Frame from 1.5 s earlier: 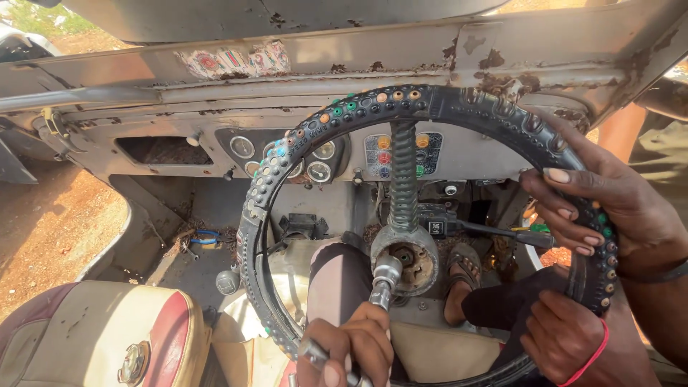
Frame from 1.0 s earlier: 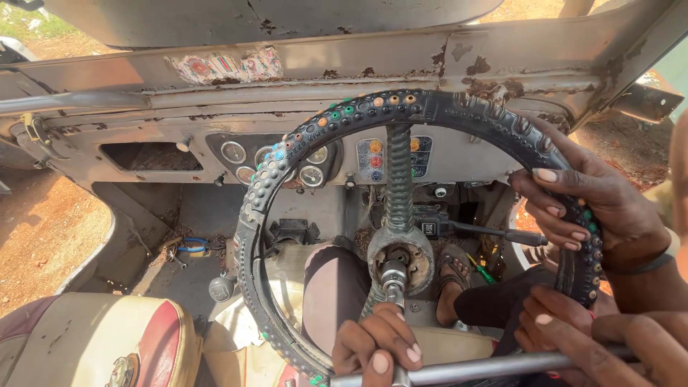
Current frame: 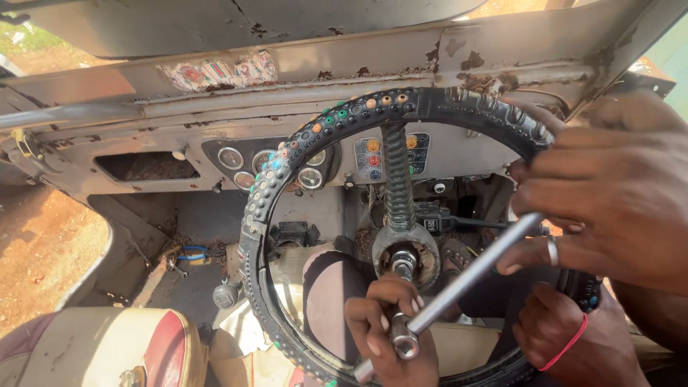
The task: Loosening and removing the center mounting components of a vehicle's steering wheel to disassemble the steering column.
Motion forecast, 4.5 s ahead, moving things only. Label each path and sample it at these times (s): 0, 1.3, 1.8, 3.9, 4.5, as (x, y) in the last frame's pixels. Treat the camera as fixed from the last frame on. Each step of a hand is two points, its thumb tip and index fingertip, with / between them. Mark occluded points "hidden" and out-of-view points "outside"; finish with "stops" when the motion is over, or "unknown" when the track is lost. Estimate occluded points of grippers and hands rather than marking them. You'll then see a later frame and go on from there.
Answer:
chrome socket wrench with sliding T-handle: (446, 300) (467, 314) (461, 295) (460, 310) (450, 311)
left hand: (362, 325)/(382, 318) (339, 294)/(368, 317) (396, 329)/(399, 317) (325, 333)/(334, 339) (409, 352)/(405, 314)
right hand: (522, 264)/(525, 218) (547, 311)/(600, 277) (534, 263)/(548, 212) (537, 155)/(496, 168) (560, 176)/(533, 185)

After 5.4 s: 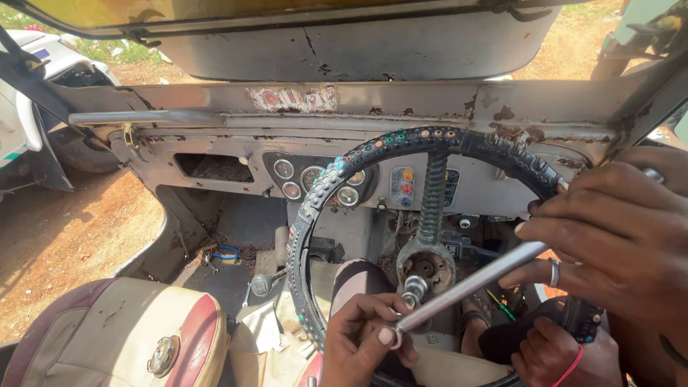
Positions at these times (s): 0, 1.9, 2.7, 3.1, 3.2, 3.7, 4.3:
chrome socket wrench with sliding T-handle: (457, 293) (464, 364) (400, 366) (396, 375) (370, 366) (354, 350) (422, 299)
left hand: (389, 326)/(390, 316) outside outside unknown

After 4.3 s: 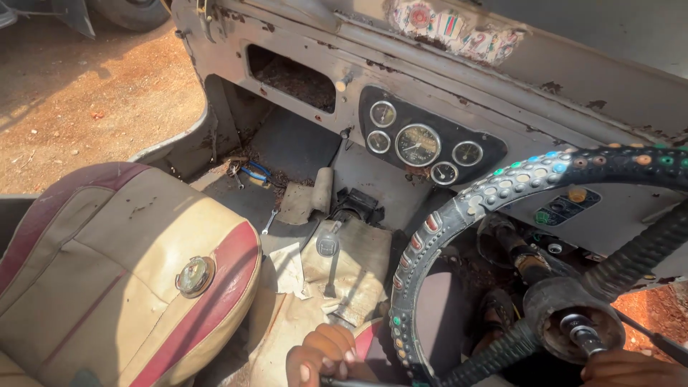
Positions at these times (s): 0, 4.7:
chrome socket wrench with sliding T-handle: (586, 342) outside
left hand: (303, 366)/(327, 368) outside
right hand: outside/(589, 386) outside

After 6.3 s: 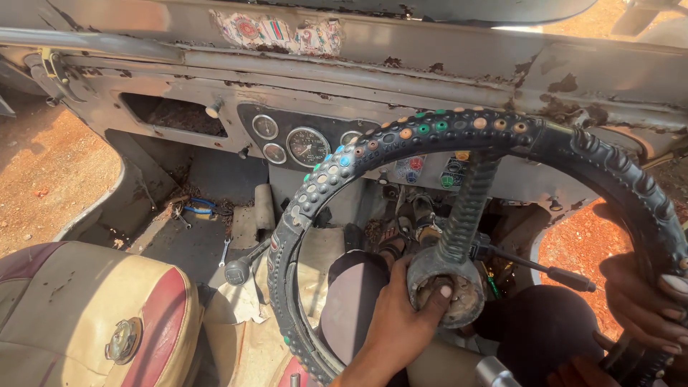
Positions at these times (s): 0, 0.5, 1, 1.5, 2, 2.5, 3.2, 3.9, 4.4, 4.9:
chrome socket wrench with sliding T-handle: (497, 374) (489, 381) (481, 386) (465, 337) (426, 325) outside outside outside (423, 308) (424, 301)
left hand: (447, 290)/(420, 257) (440, 275)/(411, 252) (407, 300)/(392, 265) outside unknown

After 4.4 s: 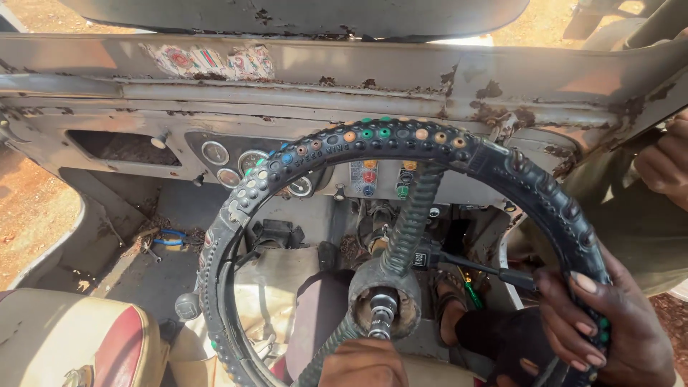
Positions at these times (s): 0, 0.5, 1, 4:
chrome socket wrench with sliding T-handle: (381, 328) (384, 320) outside outside
left hand: (404, 383)/outside (404, 352)/(377, 358) outside outside
right hand: (580, 276)/(543, 258) (589, 281)/(561, 258) (606, 267)/(555, 211) outside

